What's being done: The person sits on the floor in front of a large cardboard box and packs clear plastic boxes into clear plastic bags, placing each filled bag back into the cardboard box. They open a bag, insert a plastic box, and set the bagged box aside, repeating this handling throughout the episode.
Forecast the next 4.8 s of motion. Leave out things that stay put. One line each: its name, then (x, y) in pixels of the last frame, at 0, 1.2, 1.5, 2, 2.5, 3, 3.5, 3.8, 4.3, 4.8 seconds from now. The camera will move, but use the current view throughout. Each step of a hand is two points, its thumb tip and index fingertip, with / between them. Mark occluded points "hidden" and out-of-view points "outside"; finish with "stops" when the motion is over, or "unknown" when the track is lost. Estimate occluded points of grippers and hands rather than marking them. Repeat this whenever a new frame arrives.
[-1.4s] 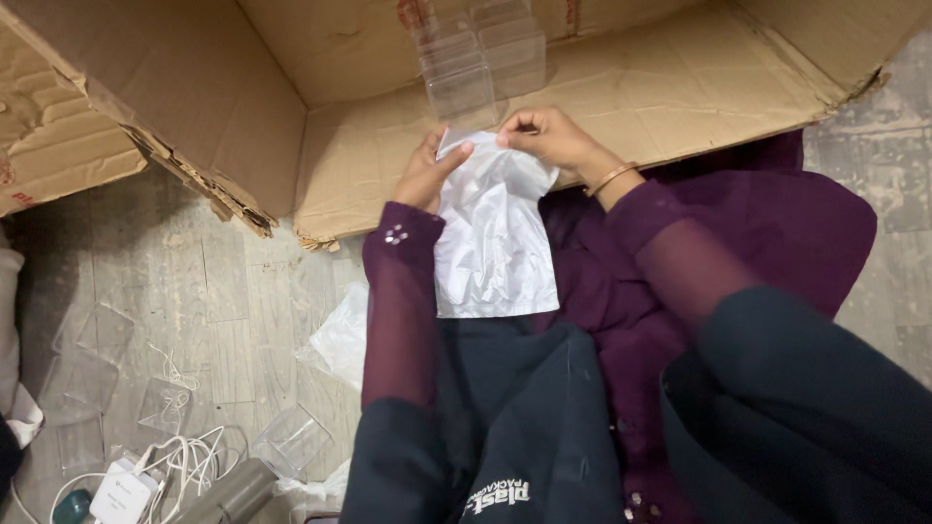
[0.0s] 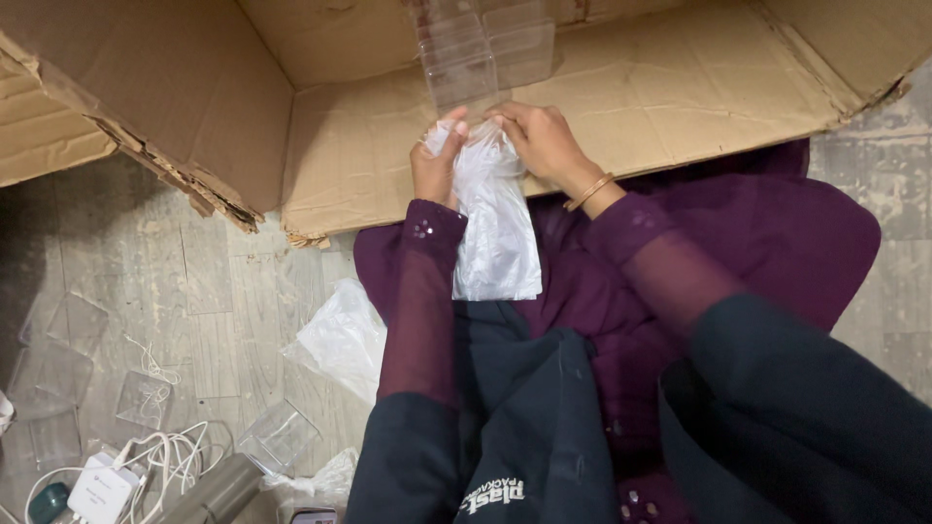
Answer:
bunch of clear plastic bags: (492, 226) (480, 300) (489, 291) (510, 305) (546, 283) (554, 259) (539, 232) (541, 224) (527, 215) (478, 189)
clear plastic bag: hidden (535, 205) (541, 187) (607, 248) (860, 166) outside stops
clear plastic box: (454, 36) (513, 165) (519, 176) (604, 255) (855, 168) hidden hidden hidden hidden hidden
left hand: (461, 126)/(463, 121) (461, 151)/(468, 144) (464, 169)/(476, 165) (554, 152)/(550, 151) (587, 164)/(589, 169) (553, 145)/(577, 169) (545, 136)/(549, 131) (539, 126)/(534, 127) (506, 106)/(513, 121) (470, 76)/(467, 43)
right hand: (497, 119)/(490, 114) (558, 126)/(551, 120) (551, 177)/(546, 168) (614, 193)/(564, 199) (931, 146)/(920, 157) (866, 103)/(854, 96) (577, 142)/(572, 137) (571, 139)/(567, 138) (555, 96)/(544, 97) (550, 48)/(540, 25)

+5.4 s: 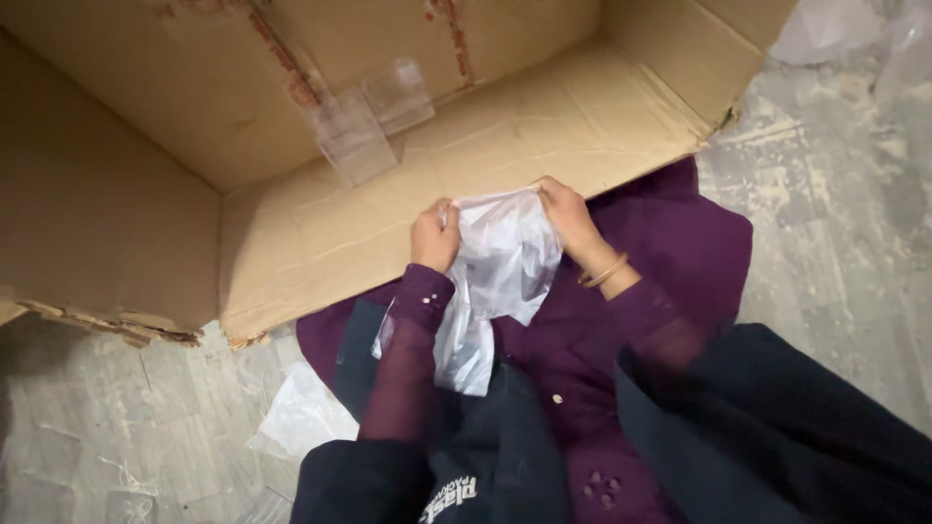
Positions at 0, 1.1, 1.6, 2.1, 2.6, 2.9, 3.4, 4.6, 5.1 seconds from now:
bunch of clear plastic bags: (460, 335) (487, 298) (496, 290) (489, 295) (402, 247) (409, 252) (455, 334) (507, 282) (504, 279)
clear plastic bag: (507, 250) (805, 77) (801, 88) (801, 88) (801, 88) (801, 88) (801, 88) hidden hidden
clear plastic bag: hidden hidden hidden hidden (413, 187) (420, 192) (510, 257) hidden hidden
clear plastic box: (502, 226) (809, 77) (804, 77) (804, 77) (804, 77) (804, 77) (804, 77) hidden hidden
clear plastic box: (349, 131) (349, 131) (349, 131) (349, 131) (353, 123) (376, 152) (495, 236) hidden hidden
left hand: (458, 200)/(455, 215) (491, 186)/(505, 198) (497, 195)/(504, 196) (459, 192)/(467, 203) (334, 154)/(326, 146) (340, 151)/(339, 151) (454, 228)/(453, 219) (497, 199)/(507, 198) (488, 190)/(490, 187)
right hand: (530, 191)/(521, 192) (821, 99)/(821, 97) (516, 205)/(516, 197) (502, 188)/(499, 207) (402, 131)/(386, 108) (419, 140)/(405, 125) (537, 212)/(531, 203) (845, 8)/outside (521, 189)/(519, 188)

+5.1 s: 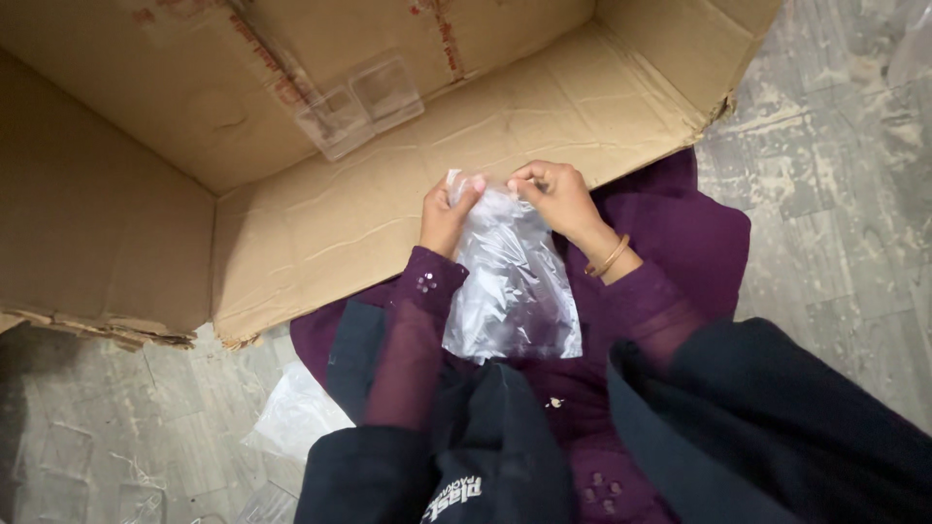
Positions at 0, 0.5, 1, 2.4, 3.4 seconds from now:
bunch of clear plastic bags: (498, 277) (434, 278) (338, 222) (495, 293) (484, 286)
clear plastic bag: hidden (476, 195) (432, 153) (807, 175) hidden
clear plastic box: (386, 90) (386, 90) (401, 102) (798, 178) hidden
left hand: (480, 186)/(482, 183) (407, 148)/(405, 164) (373, 100)/(361, 73) (498, 196)/(502, 194) (483, 202)/(488, 187)
right hand: (513, 185)/(511, 184) (495, 115)/(489, 121) (431, 75)/(408, 60) (862, 171)/(861, 178) (511, 203)/(509, 197)

